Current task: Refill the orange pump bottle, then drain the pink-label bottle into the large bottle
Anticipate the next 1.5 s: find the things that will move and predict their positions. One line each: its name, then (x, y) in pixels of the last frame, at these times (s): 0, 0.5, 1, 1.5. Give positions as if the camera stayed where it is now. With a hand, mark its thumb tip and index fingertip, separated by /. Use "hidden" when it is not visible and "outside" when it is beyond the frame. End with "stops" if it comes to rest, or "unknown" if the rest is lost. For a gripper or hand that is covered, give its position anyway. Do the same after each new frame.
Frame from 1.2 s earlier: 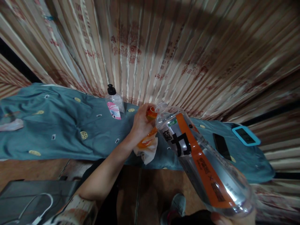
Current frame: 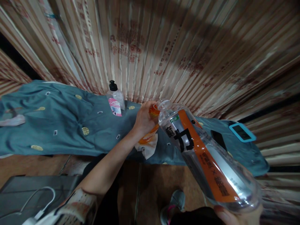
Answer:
right hand: (201, 199)/(228, 163) (204, 201)/(232, 167) (207, 194)/(228, 162) (208, 191)/(234, 160)

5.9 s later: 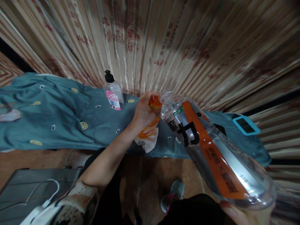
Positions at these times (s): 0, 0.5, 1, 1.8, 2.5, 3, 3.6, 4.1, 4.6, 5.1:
large clear bottle with orange and silver label: hidden hidden hidden (204, 144) (199, 143) (194, 138) (198, 138) (202, 143) (186, 149) (130, 159)
left hand: (162, 106)/(158, 99) (163, 106)/(158, 99) (162, 106)/(158, 98) (165, 103)/(158, 97) (166, 105)/(159, 100) (165, 105)/(158, 99) (167, 109)/(157, 96) (152, 93)/(151, 92) (148, 149)/(141, 122) (146, 191)/(141, 167)

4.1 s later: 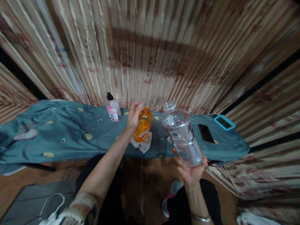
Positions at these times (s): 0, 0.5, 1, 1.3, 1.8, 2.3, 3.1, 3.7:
large clear bottle with orange and silver label: (182, 136) (172, 143) (130, 156) (119, 152) (107, 136) (104, 122) (104, 124) (103, 124)
left hand: (142, 105)/(141, 104) (141, 141)/(136, 126) (143, 174)/(139, 162) (130, 165)/(127, 157) (118, 146)/(109, 140) (113, 131)/(100, 128) (112, 139)/(100, 128) (138, 144)/(129, 130)
right hand: (205, 158)/(184, 145) (193, 162)/(172, 151) (149, 162)/(140, 169) (139, 157)/(129, 165) (143, 158)/(130, 163) (158, 163)/(147, 163) (162, 164)/(151, 163) (166, 146)/(161, 142)

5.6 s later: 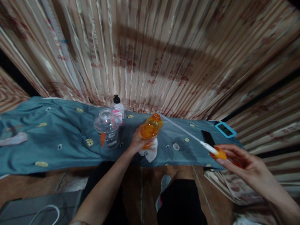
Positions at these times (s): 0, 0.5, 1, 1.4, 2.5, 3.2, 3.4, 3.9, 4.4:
orange pump head with tube: (216, 153) (189, 134) (170, 121) (159, 113) stops

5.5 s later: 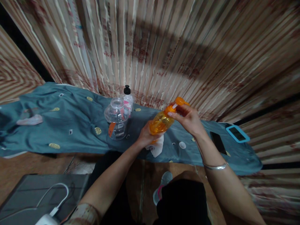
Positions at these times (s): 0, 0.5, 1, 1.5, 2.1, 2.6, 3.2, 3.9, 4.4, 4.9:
orange pump head with tube: (174, 107) (173, 107) (172, 107) (172, 107) (172, 107) (171, 107) (172, 108) (170, 108) (168, 108) (167, 109)
white tissue: (157, 147) (157, 147) (157, 147) (157, 147) (157, 147) (157, 147) (157, 147) (157, 147) (154, 149) (165, 141)
right hand: (166, 113)/(167, 108) (169, 116)/(166, 109) (165, 114)/(166, 111) (164, 113)/(167, 107) (163, 112)/(168, 111) (162, 112)/(169, 109) (161, 112)/(168, 111) (170, 125)/(172, 123) (154, 142)/(156, 139) (167, 132)/(168, 132)

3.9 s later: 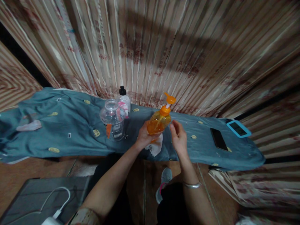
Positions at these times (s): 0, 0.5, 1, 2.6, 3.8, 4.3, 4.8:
white tissue: (156, 146) (154, 149) (164, 140) (156, 118) (163, 123) (157, 126) (148, 125)
left hand: (160, 135)/(154, 125) (159, 134)/(153, 125) (161, 136)/(154, 126) (163, 136)/(157, 121) (169, 127)/(160, 111) (163, 133)/(155, 116) (155, 129)/(149, 118)
right hand: (168, 124)/(170, 121) (153, 141)/(156, 138) (166, 131)/(167, 131) (169, 112)/(161, 112) unknown

